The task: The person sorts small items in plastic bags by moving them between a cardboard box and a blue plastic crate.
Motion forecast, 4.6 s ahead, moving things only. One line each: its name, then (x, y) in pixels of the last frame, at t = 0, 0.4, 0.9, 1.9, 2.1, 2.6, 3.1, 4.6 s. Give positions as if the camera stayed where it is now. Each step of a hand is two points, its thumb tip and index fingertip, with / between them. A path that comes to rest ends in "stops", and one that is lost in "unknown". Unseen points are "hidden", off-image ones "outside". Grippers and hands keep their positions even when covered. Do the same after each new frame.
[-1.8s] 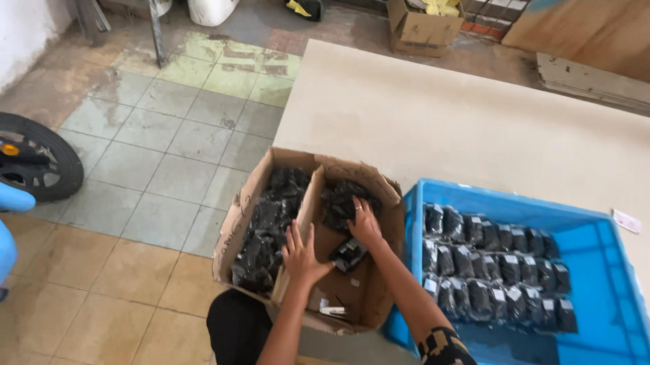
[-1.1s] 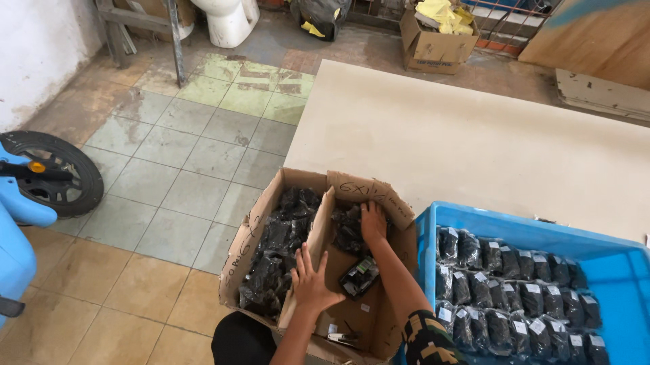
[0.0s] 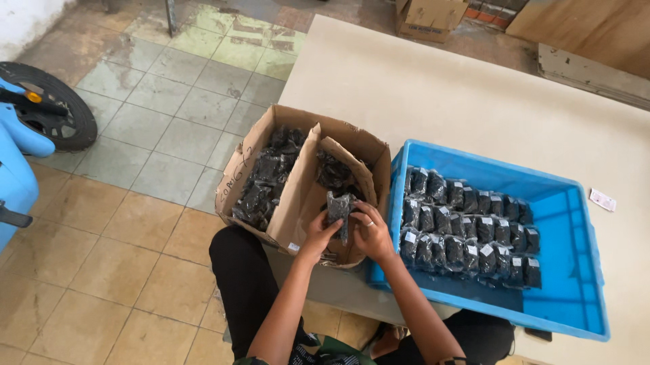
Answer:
clear plastic bag of black screws: (338, 213) (335, 209) (333, 211) (326, 222) (327, 222) (329, 213) (332, 178) (338, 203)
cardboard box flap with handwriting: (349, 164) (347, 163) (347, 162) (346, 141) (350, 135) (347, 130) (341, 134) (350, 138)
left hand: (346, 225)/(340, 213) (342, 219)/(334, 208) (344, 215)/(332, 206) (330, 229)/(330, 225) (331, 230)/(331, 225) (333, 220)/(331, 215) (338, 188)/(331, 178) (349, 208)/(341, 192)
right hand: (358, 232)/(351, 220) (355, 201)/(357, 191) (360, 179)/(363, 174) (360, 134)/(365, 123) (367, 132)/(373, 115) (355, 121)/(360, 105) (349, 131)/(346, 122) (352, 201)/(354, 200)

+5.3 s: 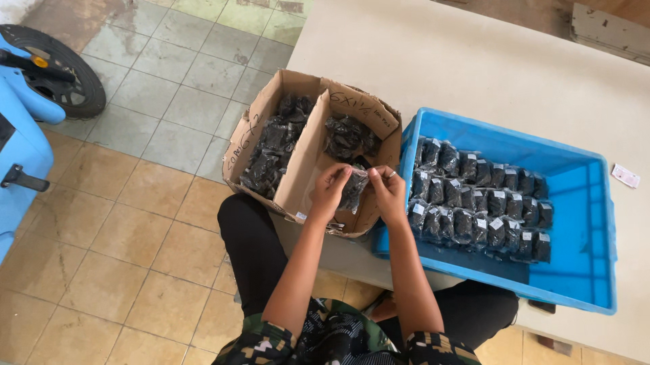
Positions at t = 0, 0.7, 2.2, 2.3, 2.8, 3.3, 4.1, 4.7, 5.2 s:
clear plastic bag of black screws: (352, 190) (353, 176) (339, 176) (341, 173) (343, 178) (333, 173) (345, 183) (347, 189) (346, 193)
small metal stapler: (335, 226) (335, 226) (335, 226) (335, 226) (340, 201) (344, 173) (359, 187) (359, 191) (368, 191)
left hand: (355, 173)/(356, 172) (361, 193)/(357, 165) (339, 158)/(342, 158) (342, 157)/(344, 159) (346, 163)/(349, 167) (330, 159)/(332, 159) (341, 174)/(345, 172) (347, 177)/(353, 174) (348, 180)/(355, 189)
right hand: (373, 175)/(369, 184) (358, 179)/(358, 184) (321, 203)/(325, 200) (324, 203)/(328, 200) (325, 215)/(332, 210) (343, 178)/(342, 166) (349, 203)/(360, 180) (351, 205)/(359, 181) (366, 199)/(381, 179)

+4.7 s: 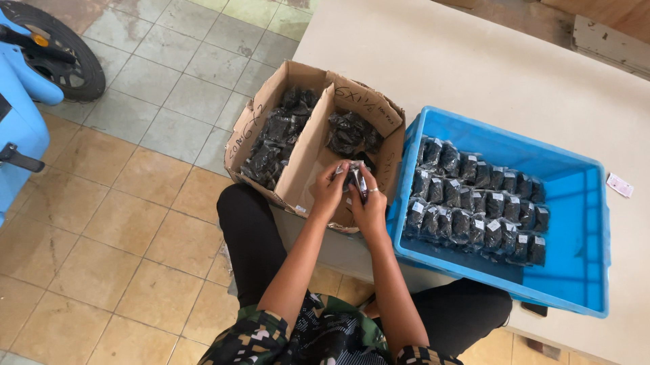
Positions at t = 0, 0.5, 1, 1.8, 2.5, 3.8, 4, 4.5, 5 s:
clear plastic bag of black screws: (349, 177) (349, 181) (354, 192) (361, 181) (359, 181) (355, 176) stops
small metal stapler: (361, 181) (370, 181) (371, 167) (370, 166) (370, 162) (372, 171) (373, 171) (366, 174) (368, 176)
left hand: (350, 165)/(356, 164) (351, 168)/(358, 178) (374, 185)/(374, 188) (366, 186)/(368, 188) (370, 182)/(370, 183) (361, 166)/(360, 165) (352, 161)/(352, 161) (358, 157)/(361, 156) (360, 158)/(362, 159)
right hand: (353, 194)/(362, 171) (368, 189)/(383, 169) (364, 173)/(374, 158) (382, 156)/(381, 155) (367, 169)/(362, 170) (365, 176)/(370, 167) (365, 176)/(371, 165) (358, 180)/(364, 171) (360, 180)/(365, 170)

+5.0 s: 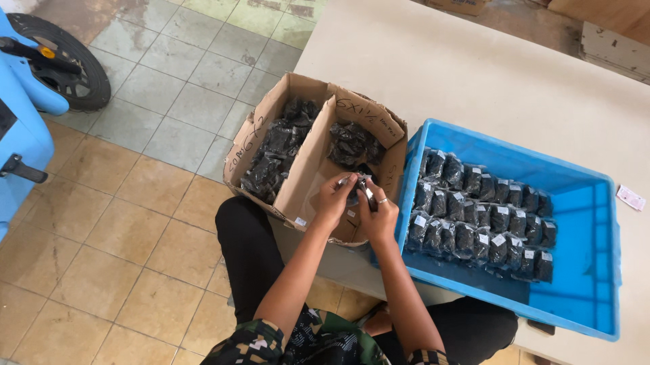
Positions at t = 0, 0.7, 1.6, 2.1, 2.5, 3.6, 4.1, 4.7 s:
clear plastic bag of black screws: (354, 193) (359, 193) (362, 188) (361, 183) (361, 180) (359, 173) (358, 175) (362, 179)
small metal stapler: (369, 195) (370, 194) (371, 196) (372, 190) (371, 184) (369, 176) (367, 177) (377, 178)
right hand: (361, 199)/(365, 189) (365, 201)/(371, 192) (365, 200)/(372, 191) (367, 194)/(375, 187) (368, 189)/(376, 172) (366, 174)/(367, 166) (366, 175)/(367, 167) (370, 186)/(378, 168)

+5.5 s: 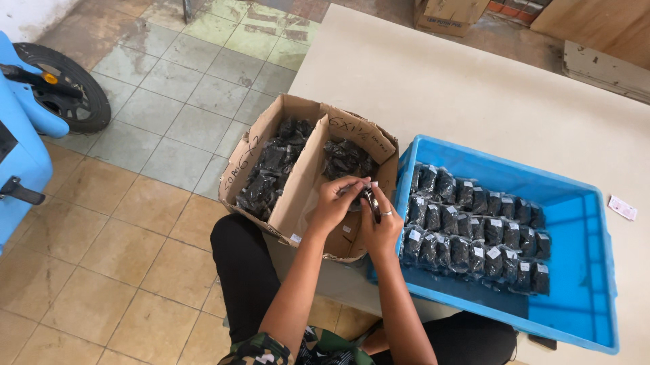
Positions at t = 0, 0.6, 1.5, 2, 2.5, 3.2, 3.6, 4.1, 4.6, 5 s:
clear plastic bag of black screws: (356, 197) (359, 209) (358, 229) (361, 234) (362, 236) (355, 228) (352, 226) (356, 210) (353, 212) (350, 219)
small metal stapler: (372, 202) (397, 212) (407, 212) (408, 219) (399, 221) (392, 218) (389, 211) (388, 206) (374, 209) (386, 206)
left hand: (366, 188)/(370, 188) (365, 196)/(368, 196) (369, 222)/(369, 219) (372, 226)/(372, 224) (369, 222)/(374, 223) (363, 223)/(366, 222) (360, 215)/(362, 214) (357, 204)/(360, 205) (359, 206)/(360, 205) (362, 218)/(361, 211)
right hand: (365, 206)/(374, 193) (375, 205)/(384, 204) (372, 223)/(399, 213) (374, 227)/(401, 219) (373, 225)/(392, 223) (365, 223)/(381, 224) (366, 213)/(381, 210) (370, 210)/(371, 212) (365, 216)/(372, 212) (367, 214)/(376, 209)

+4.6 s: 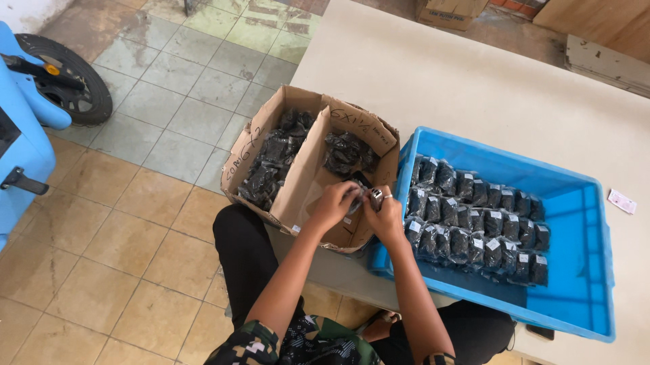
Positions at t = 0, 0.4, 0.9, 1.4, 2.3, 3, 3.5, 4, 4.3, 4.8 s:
clear plastic bag of black screws: (354, 202) (352, 208) (352, 211) (355, 211) (355, 211) (355, 204) (352, 205) (342, 213) (338, 220) (342, 220)
small metal stapler: (376, 199) (387, 196) (382, 196) (387, 204) (389, 199) (389, 198) (386, 197) (390, 204) (375, 211) (392, 201)
left hand: (360, 195)/(362, 195) (364, 208)/(363, 201) (361, 206)/(363, 203) (362, 209)/(363, 207) (363, 206)/(366, 206) (370, 214)/(367, 204) (363, 204)/(366, 199) (358, 198)/(362, 198) (359, 206)/(361, 205) (362, 211)/(364, 208)

